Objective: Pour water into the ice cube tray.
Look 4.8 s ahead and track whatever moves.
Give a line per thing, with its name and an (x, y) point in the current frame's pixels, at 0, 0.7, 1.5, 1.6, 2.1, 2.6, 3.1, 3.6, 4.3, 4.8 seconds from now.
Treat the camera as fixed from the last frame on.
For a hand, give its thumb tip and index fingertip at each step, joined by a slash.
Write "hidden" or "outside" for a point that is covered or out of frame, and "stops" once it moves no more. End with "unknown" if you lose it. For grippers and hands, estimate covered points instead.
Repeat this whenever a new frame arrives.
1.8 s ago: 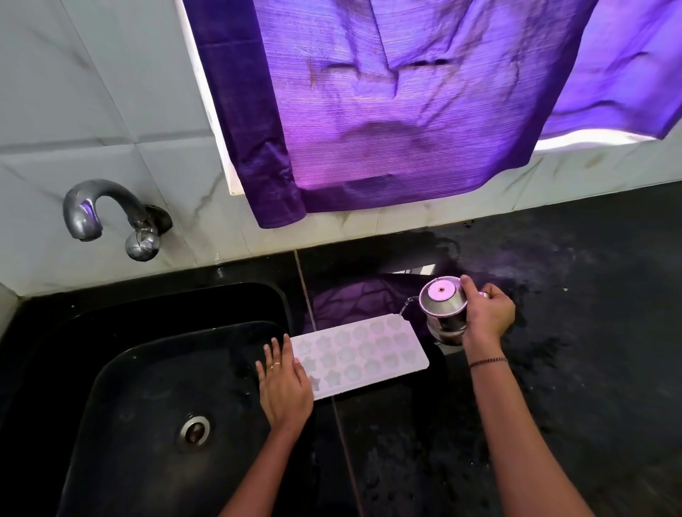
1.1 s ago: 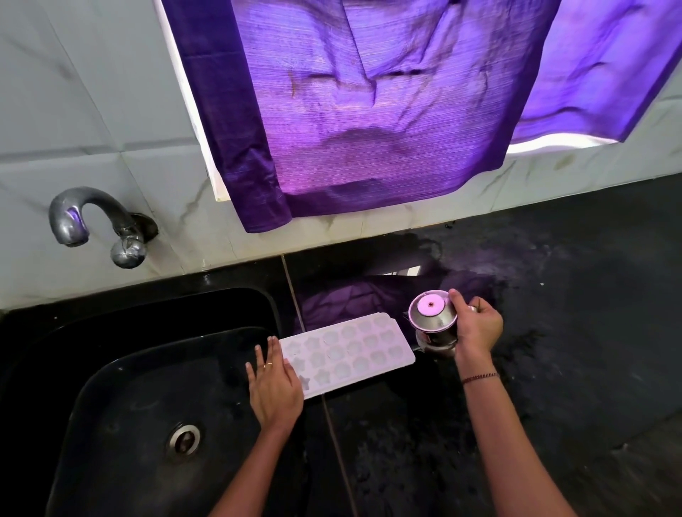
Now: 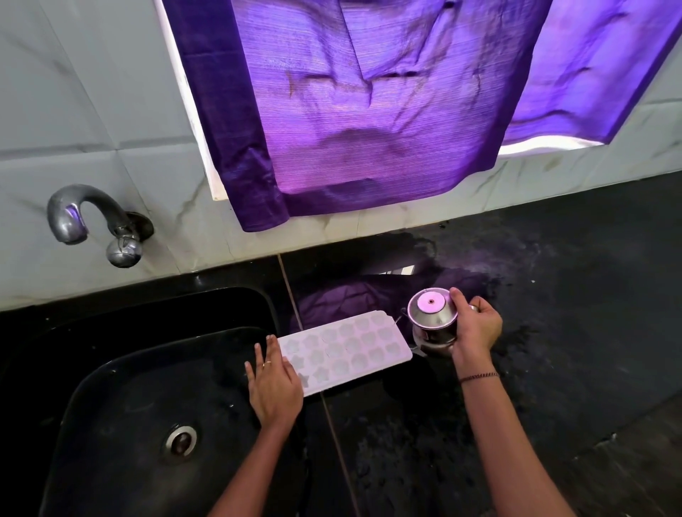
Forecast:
small steel pot with lid: (434, 316) (422, 320) (418, 316) (414, 316) (403, 318) (400, 318) (388, 319) (378, 322) (376, 320) (362, 323)
right hand: (451, 291)/(469, 314) (437, 289)/(453, 313) (435, 286)/(452, 307) (429, 286)/(449, 306) (413, 287)/(432, 308) (411, 287)/(432, 309) (399, 287)/(421, 308) (387, 288)/(407, 310) (388, 288)/(411, 310) (370, 290)/(393, 311)

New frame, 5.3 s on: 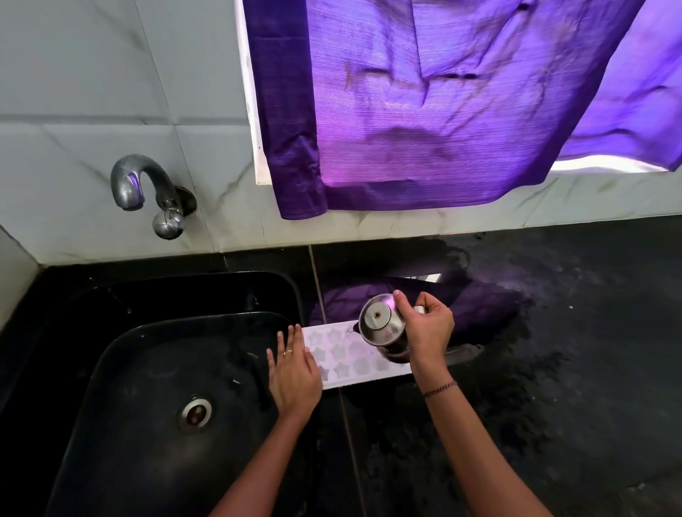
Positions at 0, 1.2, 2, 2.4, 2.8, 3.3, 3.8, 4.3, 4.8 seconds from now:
small steel pot with lid: (385, 325) (369, 327) (364, 322) (367, 333) (362, 346) (360, 349) (368, 350) (377, 350) (382, 350)
right hand: (395, 290)/(416, 317) (378, 293)/(401, 318) (373, 289)/(396, 313) (378, 300)/(406, 325) (371, 313)/(396, 337) (370, 315)/(393, 340) (376, 319)/(403, 341) (388, 319)/(412, 342) (391, 317)/(412, 342)

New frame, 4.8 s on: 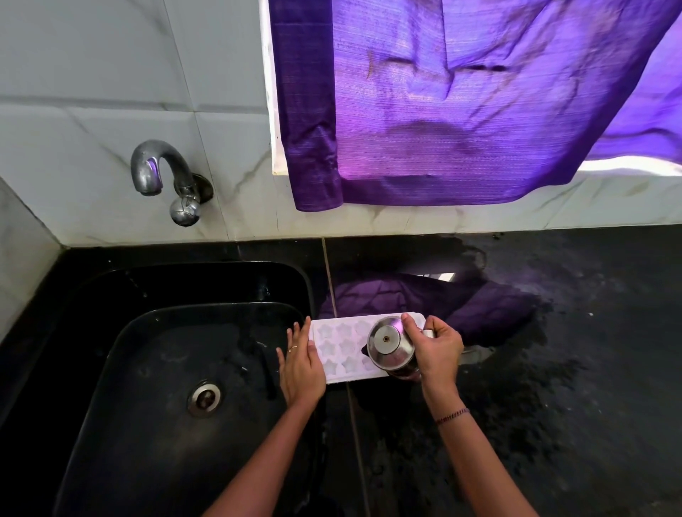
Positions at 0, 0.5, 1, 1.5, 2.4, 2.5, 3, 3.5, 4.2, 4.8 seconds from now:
small steel pot with lid: (392, 348) (398, 346) (410, 343) (414, 345) (419, 341) (421, 340) (429, 346) (435, 348) (440, 346) (452, 349)
right hand: (403, 315)/(423, 341) (410, 316)/(434, 341) (425, 312)/(451, 340) (427, 314)/(450, 341) (437, 310)/(461, 338) (439, 310)/(464, 339) (445, 316)/(470, 345) (450, 317)/(470, 346) (458, 317)/(483, 346) (469, 320)/(494, 350)

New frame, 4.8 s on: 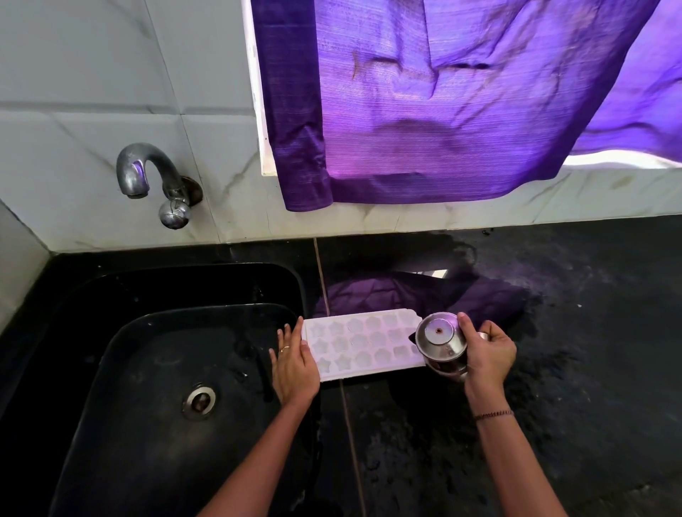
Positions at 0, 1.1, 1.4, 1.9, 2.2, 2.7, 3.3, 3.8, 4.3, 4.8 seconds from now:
small steel pot with lid: (442, 343) (443, 347) (443, 346) (456, 343) (460, 345) (462, 348) (465, 348) (437, 334) (363, 305) (342, 275)
left hand: (300, 343)/(296, 318) (298, 342)/(296, 318) (298, 341)/(296, 319) (298, 342)/(296, 319) (298, 342)/(296, 318) (299, 344)/(296, 319) (300, 344)/(297, 318) (305, 329)/(291, 311) (340, 288)/(346, 280) (324, 260)/(325, 255)
right hand: (459, 313)/(483, 343) (457, 318)/(479, 348) (459, 318)/(480, 346) (475, 318)/(498, 346) (479, 318)/(503, 348) (480, 319)/(501, 349) (484, 321)/(502, 349) (458, 307)/(480, 335) (375, 278)/(392, 297) (354, 250)/(352, 244)

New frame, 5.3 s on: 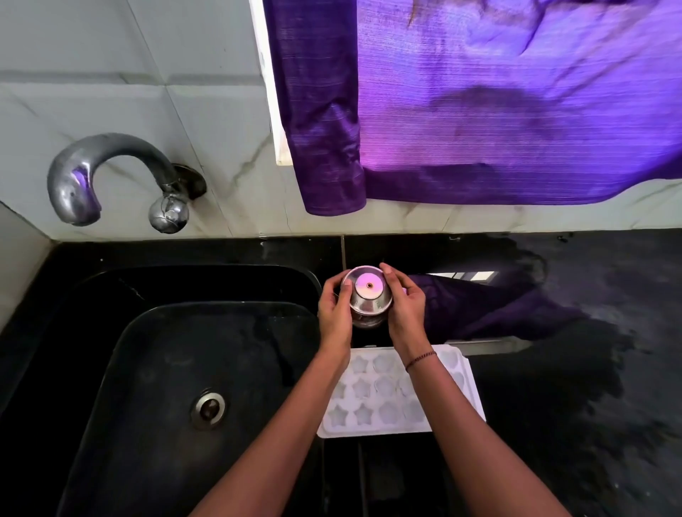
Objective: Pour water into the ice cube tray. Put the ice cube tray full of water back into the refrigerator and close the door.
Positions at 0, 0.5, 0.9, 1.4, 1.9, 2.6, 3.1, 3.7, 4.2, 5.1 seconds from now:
white ice cube tray: (397, 389) (397, 389) (397, 389) (394, 389) (384, 394) (308, 463) outside outside outside hidden
left hand: (350, 280)/(352, 274) (329, 302)/(324, 283) (318, 357)/(308, 334) (316, 389)/(312, 365) (309, 403)/(317, 383) (218, 516)/(226, 484) outside outside unknown
right hand: (382, 271)/(380, 267) (412, 292)/(417, 279) (450, 348)/(459, 334) (465, 381)/(472, 361) (464, 390)/(463, 370) (392, 422)/(388, 397) (300, 509)/(293, 478) outside outside unknown

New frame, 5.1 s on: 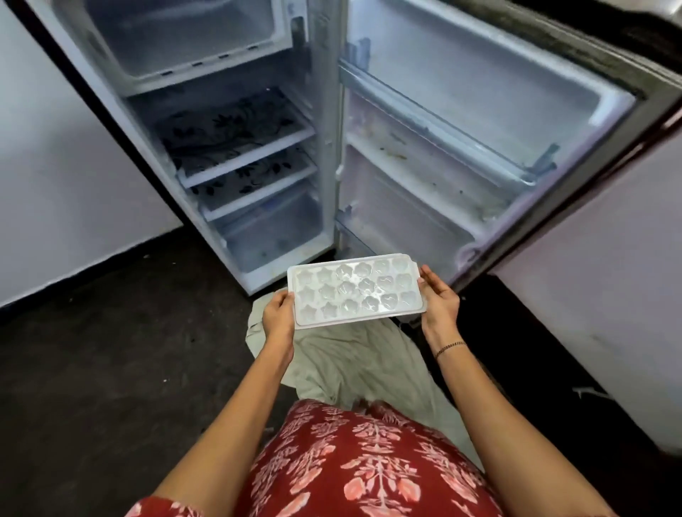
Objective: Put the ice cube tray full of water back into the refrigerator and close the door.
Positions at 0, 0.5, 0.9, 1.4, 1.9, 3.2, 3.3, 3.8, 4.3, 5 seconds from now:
white ice cube tray: (356, 290) (307, 220) (265, 144) (243, 76) (217, 35) (196, 25) (194, 25) (190, 19) (188, 9) (188, 9)
left hand: (291, 295)/(296, 291) (254, 251)/(258, 244) (212, 178)/(211, 177) (181, 108)/(177, 107) (151, 54)/(148, 56) (172, 33)/(139, 21) (171, 31)/(138, 18) (165, 23)/(134, 9) (189, 46)/(160, 30) (249, 145)/(227, 147)
right hand: (414, 281)/(418, 270) (358, 208)/(360, 200) (316, 141)/(318, 131) (291, 77)/(292, 65) (270, 38)/(264, 24) (216, 19)/outside (213, 19)/outside (203, 9)/outside (208, 40)/(209, 23) (269, 134)/(271, 128)

